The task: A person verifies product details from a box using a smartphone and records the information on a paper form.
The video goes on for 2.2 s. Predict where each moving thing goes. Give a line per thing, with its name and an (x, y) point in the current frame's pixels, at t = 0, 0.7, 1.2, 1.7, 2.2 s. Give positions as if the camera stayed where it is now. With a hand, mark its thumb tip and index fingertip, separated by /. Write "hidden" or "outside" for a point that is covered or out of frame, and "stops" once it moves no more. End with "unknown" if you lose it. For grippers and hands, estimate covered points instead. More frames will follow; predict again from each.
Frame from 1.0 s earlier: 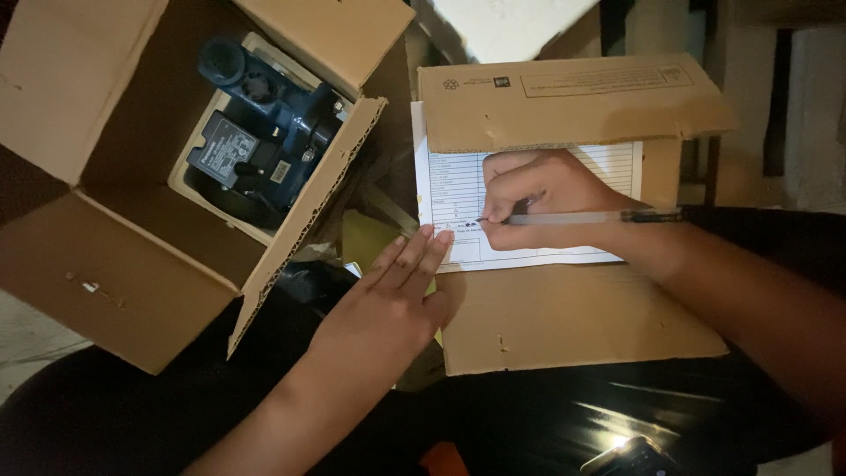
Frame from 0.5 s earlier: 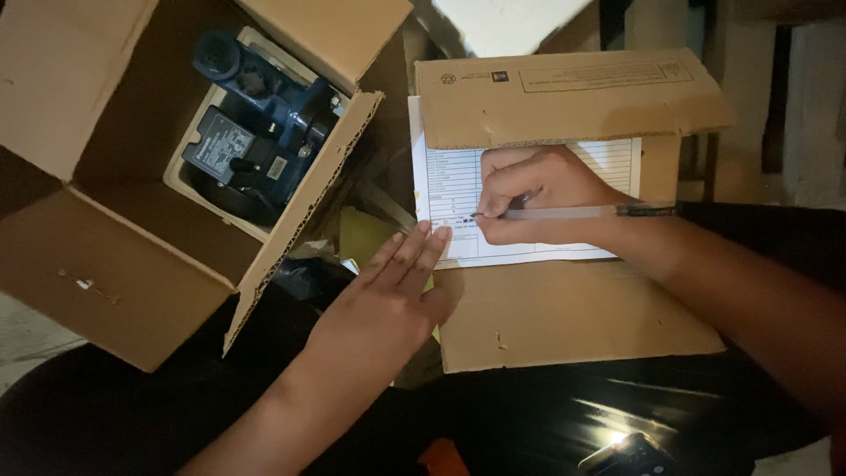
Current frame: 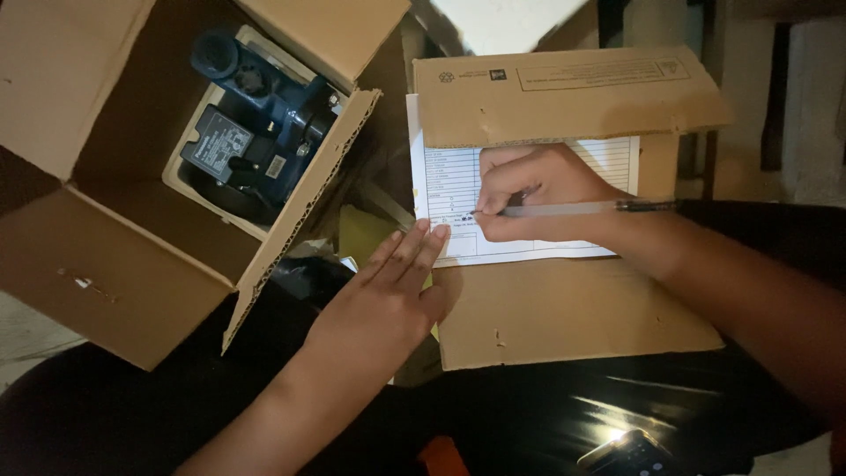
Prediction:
clear ballpoint pen: (575, 208) (576, 208) (751, 232) (655, 308) (616, 206)
small Panasonic cardboard box: (558, 205) (558, 205) (558, 205) (563, 171) (549, 165)
yellow paper slip: (370, 243) (370, 243) (370, 243) (421, 300) (487, 357)
left hand: (418, 304)/(445, 281) (419, 302)/(447, 280) (397, 311)/(441, 281) (383, 322)/(398, 305) (387, 339)/(399, 318)
right hand: (475, 219)/(501, 223) (478, 219)/(510, 218) (581, 195)/(600, 190) (596, 310)/(544, 154) (604, 168)/(552, 149)

